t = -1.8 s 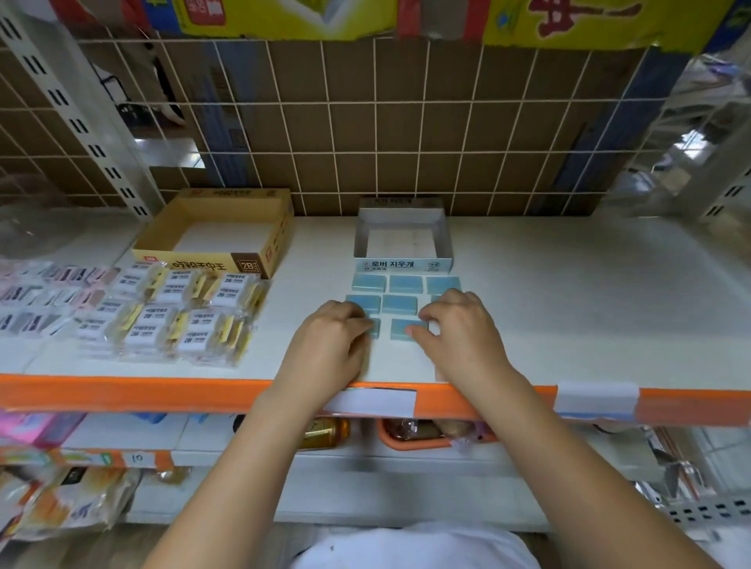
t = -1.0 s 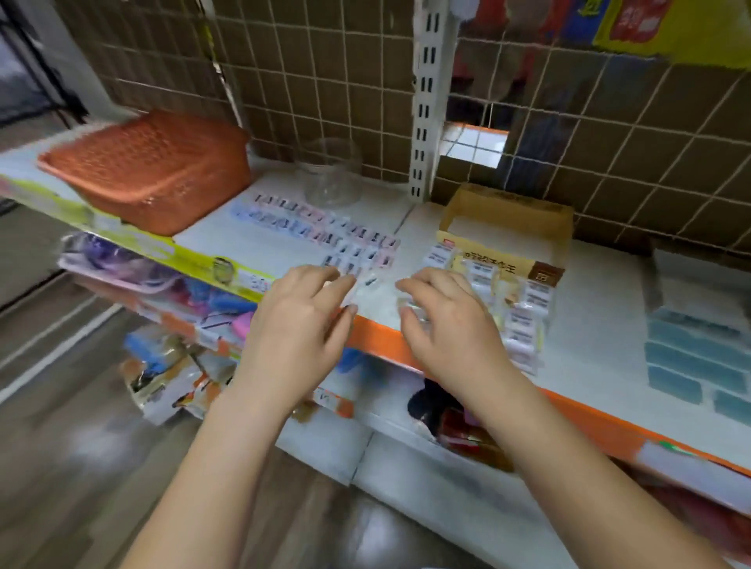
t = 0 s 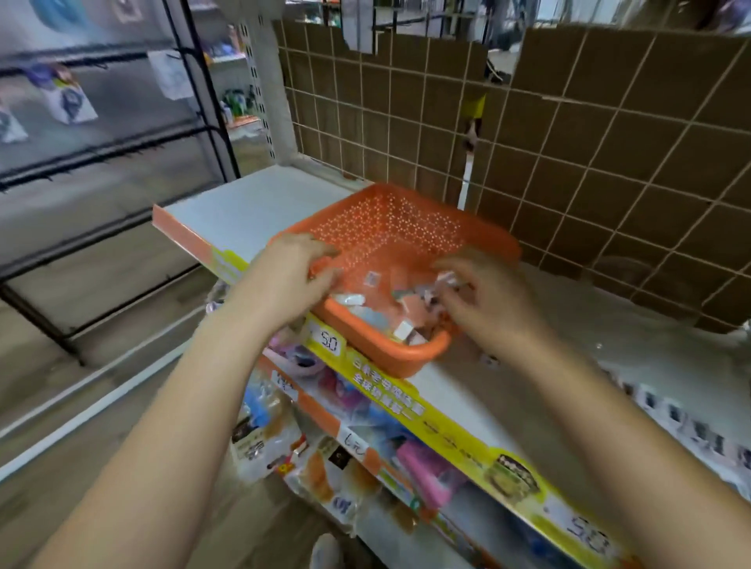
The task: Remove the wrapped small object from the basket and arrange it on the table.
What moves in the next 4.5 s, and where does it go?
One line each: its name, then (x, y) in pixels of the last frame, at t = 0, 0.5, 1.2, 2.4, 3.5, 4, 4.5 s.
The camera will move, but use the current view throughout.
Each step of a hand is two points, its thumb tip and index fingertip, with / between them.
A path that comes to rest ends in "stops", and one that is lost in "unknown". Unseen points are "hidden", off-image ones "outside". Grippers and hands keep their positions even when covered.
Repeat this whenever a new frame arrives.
wrapped white eraser pack with yellow label: hidden (359, 307) (356, 266) (593, 421) (595, 456) outside outside
white pencil sharpener: hidden hidden (396, 278) outside hidden hidden (724, 533)
left hand: (340, 267)/(334, 251) (341, 308)/(354, 296) (351, 274)/(388, 249) (597, 460)/(637, 397) (602, 512)/(617, 366) outside outside
right hand: (438, 281)/(428, 265) (382, 333)/(386, 320) (399, 306)/(389, 270) (729, 495)/outside (657, 462)/(647, 433) outside outside

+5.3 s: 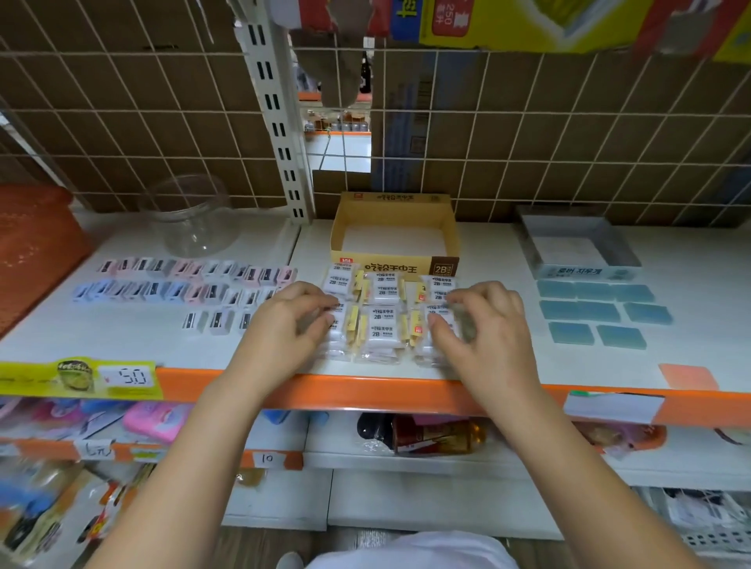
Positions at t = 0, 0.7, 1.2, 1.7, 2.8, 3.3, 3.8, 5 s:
wrapped white eraser pack with yellow label: hidden hidden hidden hidden outside (15, 273) (15, 297) (430, 259)
pink pencil sharpener: hidden hidden hidden hidden outside (159, 283) (163, 327) (170, 323)
left hand: (328, 313)/(336, 302) outside outside outside outside (58, 296)/(99, 258) (100, 328)/(23, 227) (322, 273)/(336, 263)
right hand: (434, 309)/(444, 298) (82, 282)/(94, 269) outside outside/(4, 271) outside (147, 263)/(139, 266) (146, 298)/(154, 302) (427, 265)/(445, 215)

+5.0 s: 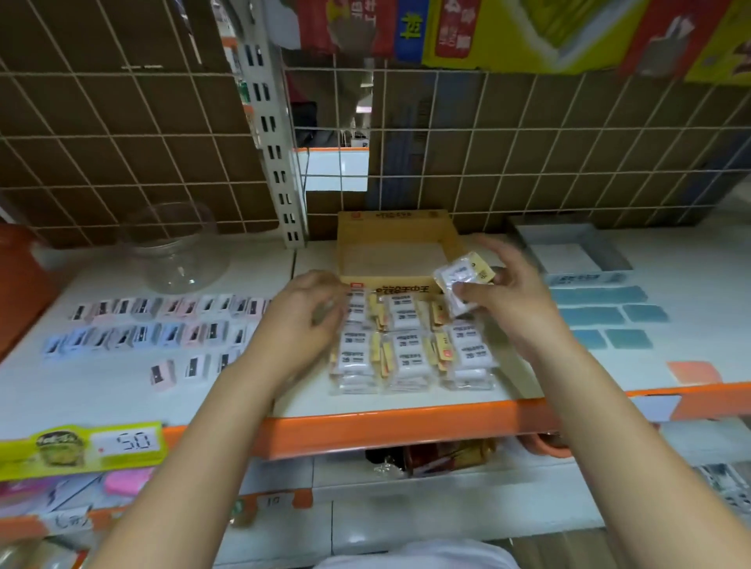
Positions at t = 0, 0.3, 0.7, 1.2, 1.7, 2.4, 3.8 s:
wrapped white eraser pack with yellow label: (462, 283) (459, 296) (455, 305) stops
left hand: (343, 304)/(353, 291) (347, 312)/(355, 301) (348, 301)/(358, 284) (151, 329)/(152, 298) outside outside outside
right hand: (452, 288)/(465, 236) (439, 296)/(454, 269) (447, 284)/(457, 254) (224, 308)/(217, 273) outside outside outside

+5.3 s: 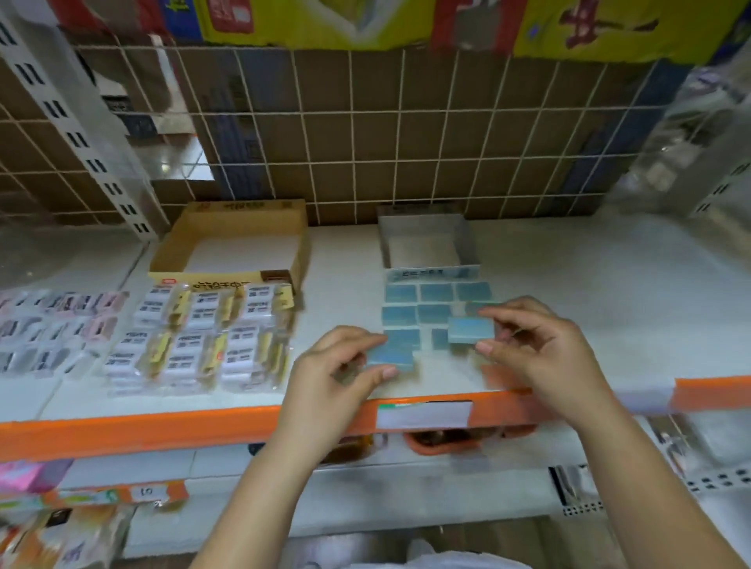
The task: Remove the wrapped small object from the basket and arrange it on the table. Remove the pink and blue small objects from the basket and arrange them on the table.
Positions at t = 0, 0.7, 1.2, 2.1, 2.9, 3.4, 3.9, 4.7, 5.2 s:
blue rectangular eraser: (390, 355) (408, 372) stops
blue rectangular eraser: (471, 330) (493, 341) stops
left hand: (396, 370)/(394, 337) (411, 379)/(405, 358) (382, 365)/(382, 345) outside outside outside outside outside outside
right hand: (468, 346)/(471, 309) (497, 340)/(493, 309) (460, 329)/(451, 308) outside outside outside outside outside outside

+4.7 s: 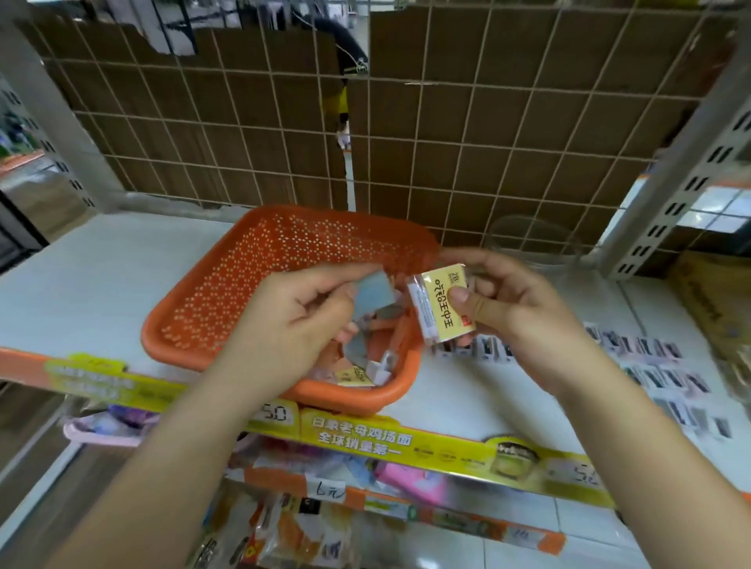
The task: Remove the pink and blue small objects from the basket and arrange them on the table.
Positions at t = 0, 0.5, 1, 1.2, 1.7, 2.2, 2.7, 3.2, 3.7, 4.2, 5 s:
blue rectangular eraser: (372, 293) outside outside outside outside outside outside outside outside outside outside
wrapped white eraser pack with yellow label: (442, 304) (746, 368) outside outside outside outside outside outside outside outside outside
left hand: (363, 286)/(390, 265) (629, 366)/(636, 323) outside outside outside outside outside outside outside outside outside
right hand: (445, 293)/(435, 257) outside outside outside outside outside outside outside outside outside outside

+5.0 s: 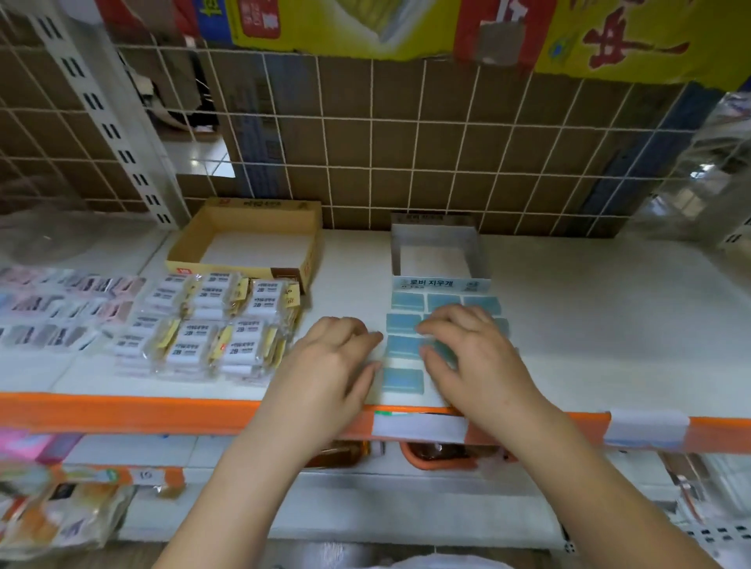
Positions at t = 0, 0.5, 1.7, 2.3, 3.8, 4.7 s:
wrapped white eraser pack with yellow label: hidden hidden outside outside outside (88, 291)
left hand: (374, 362)/(376, 343) (7, 378)/(25, 352) outside outside outside outside
right hand: (425, 344)/(419, 329) (115, 331)/(115, 313) outside outside outside (94, 305)/(90, 261)

